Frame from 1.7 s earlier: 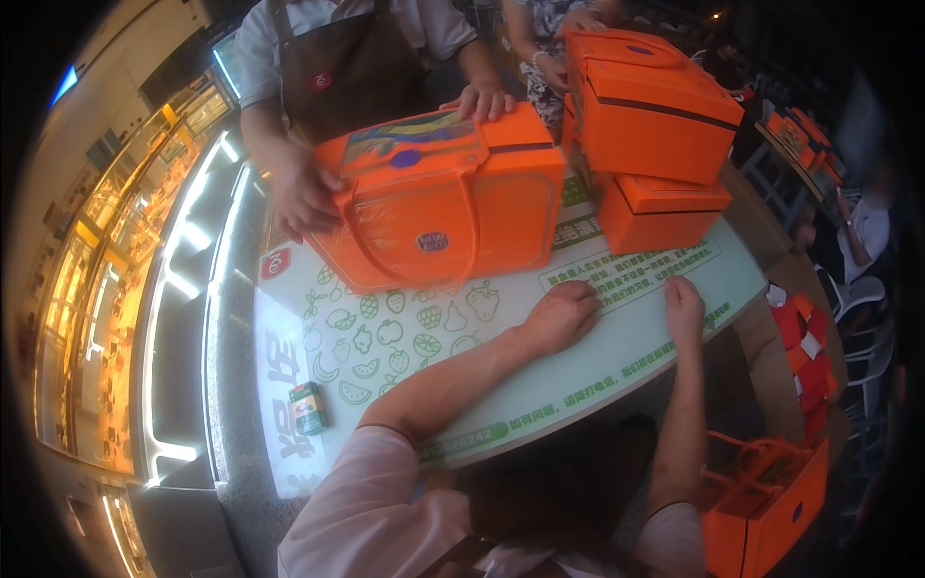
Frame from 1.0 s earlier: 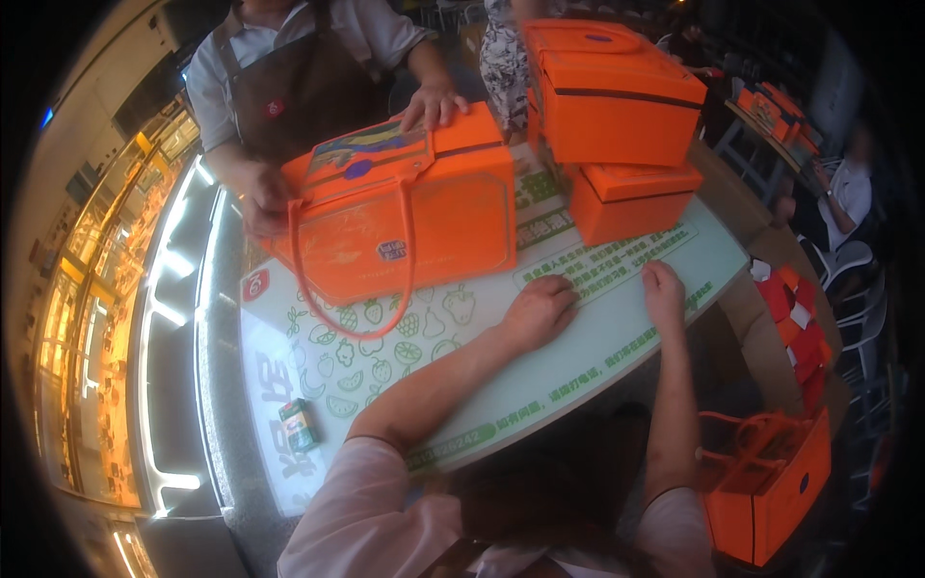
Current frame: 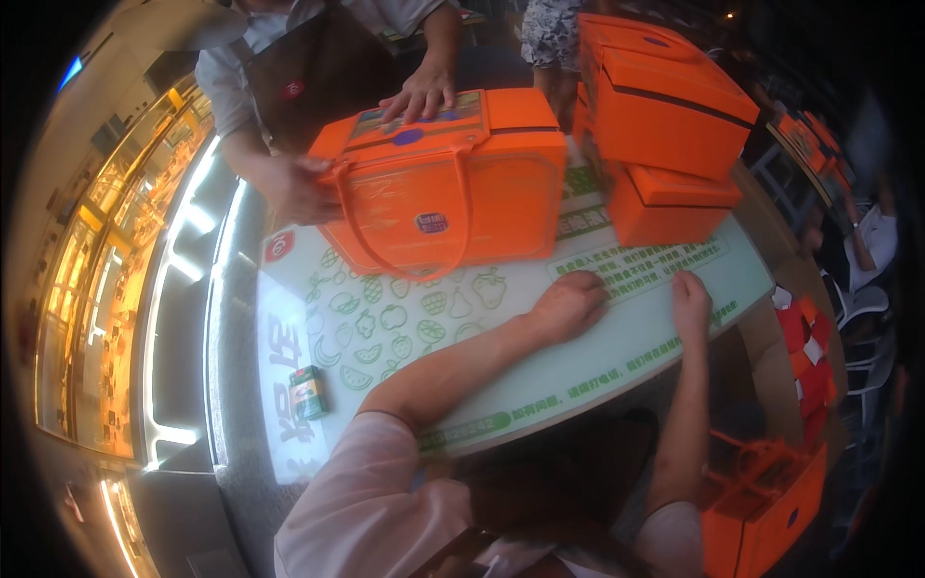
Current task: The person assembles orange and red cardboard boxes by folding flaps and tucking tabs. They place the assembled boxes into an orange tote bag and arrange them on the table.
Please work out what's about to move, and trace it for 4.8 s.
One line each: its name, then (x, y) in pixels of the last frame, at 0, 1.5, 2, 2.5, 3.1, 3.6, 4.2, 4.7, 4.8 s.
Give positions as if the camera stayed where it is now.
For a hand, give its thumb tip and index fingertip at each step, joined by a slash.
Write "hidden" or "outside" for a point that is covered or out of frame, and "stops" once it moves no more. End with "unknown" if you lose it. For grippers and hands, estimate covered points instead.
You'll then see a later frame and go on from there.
orange gift box with handles and blue interior: (665, 116) (665, 116) (665, 116) (665, 116) (665, 116) (667, 112) (657, 130) (640, 223) (639, 243)
orange box lid: (671, 65) (671, 65) (671, 65) (671, 65) (671, 65) (669, 65) (679, 84) (678, 186) (680, 211)
left hand: (600, 311)/(602, 298) (598, 312)/(602, 298) (600, 312)/(604, 299) (600, 311)/(602, 300) (613, 213)/(600, 188) (597, 126)/(616, 138) (620, 169)/(626, 161) (606, 348)/(615, 297) (603, 378)/(611, 317)
right hand: (679, 280)/(679, 275) (678, 281)/(677, 280) (680, 281)/(679, 276) (679, 282)/(678, 277) (767, 200)/(756, 197) (750, 92)/(733, 92) (779, 152)/(761, 138) (800, 270)/(778, 244) (800, 293)/(778, 265)

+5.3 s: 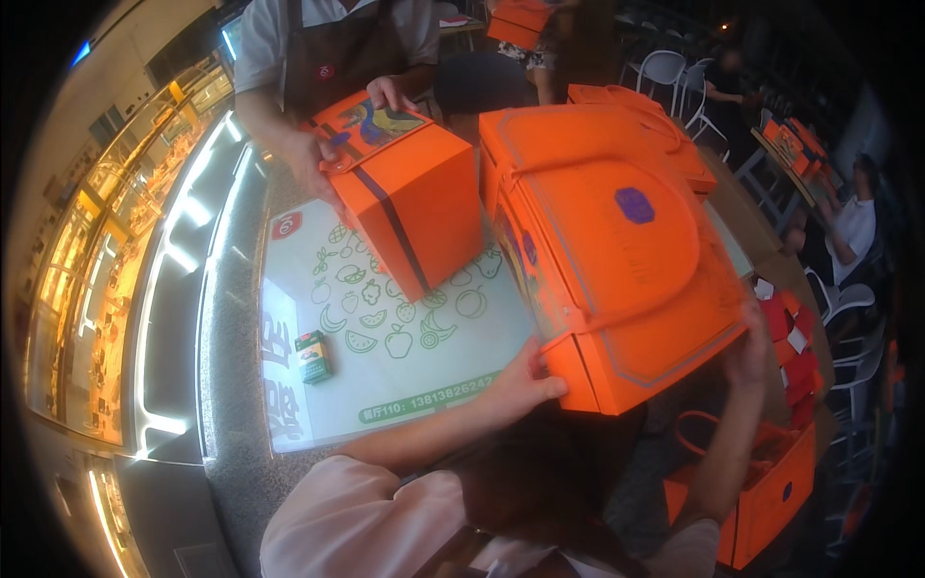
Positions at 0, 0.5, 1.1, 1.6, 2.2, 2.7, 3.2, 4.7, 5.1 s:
orange gift box with handles and blue interior: (600, 267) (583, 273) (555, 268) stops
orange box lid: (624, 243) (585, 248) (574, 229) (576, 229) (578, 228) (571, 217) (569, 222) (773, 269) (735, 234)
left hand: (568, 383)/(568, 333) (531, 366)/(535, 341) (484, 279)/(478, 240) (506, 270)/(493, 253) (457, 265)/(453, 266) (460, 274)/(462, 272) (450, 273)/(460, 272) (432, 265)/(442, 272) (427, 267)/(439, 273)
right hand: (746, 310)/(731, 286) (695, 294)/(681, 276) (658, 284)/(648, 282) (642, 295)/(642, 264) (634, 308)/(645, 273) (668, 284)/(675, 241) (667, 283)/(669, 246) (774, 311)/(789, 289) (708, 289)/(724, 262)

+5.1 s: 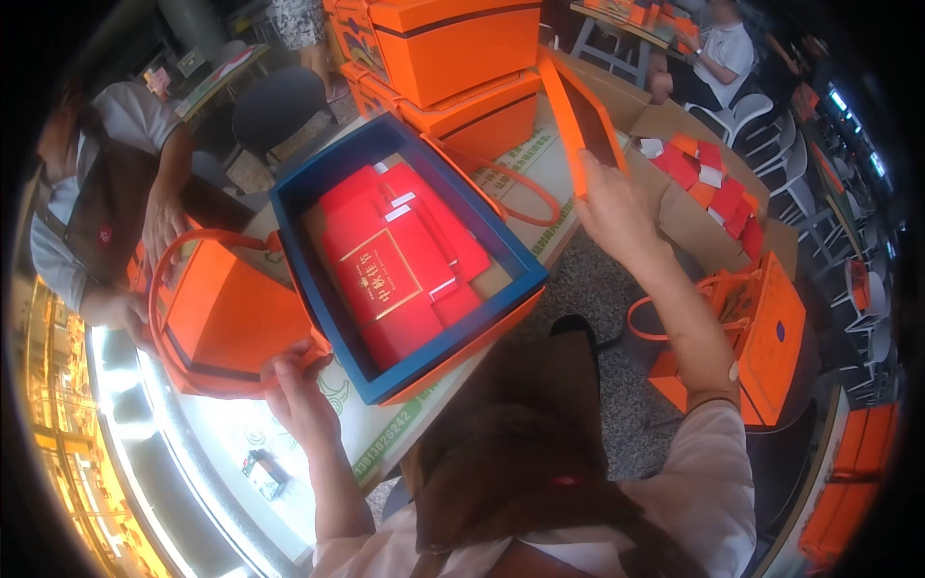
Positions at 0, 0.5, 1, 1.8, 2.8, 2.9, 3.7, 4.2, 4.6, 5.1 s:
orange gift box with handles and blue interior: (408, 260) (402, 259) (385, 261) (358, 287) (294, 299) stops
orange box lid: (581, 123) (586, 158) (581, 165) stops
red folding carton: (386, 269) (386, 269) (386, 269) (369, 214) (445, 247) (458, 278) (439, 290) (441, 272) (429, 260) (408, 256)
left hand: (275, 360)/(295, 350) (281, 358)/(300, 351) (304, 356)/(312, 349) (316, 357)/(312, 349) (449, 367)/(392, 276) (480, 401)/(418, 281) (490, 408)/(456, 316) (462, 396)/(438, 300) (441, 363)/(430, 291) (413, 324)/(410, 282)
right hand: (581, 194)/(584, 157) (546, 201)/(533, 181) (510, 181)/(502, 166) (420, 170)/(422, 162) (494, 349)/(510, 231) (476, 383)/(494, 225) (494, 398)/(482, 241) (478, 381)/(499, 213) (473, 355)/(502, 232) (481, 332)/(486, 243)

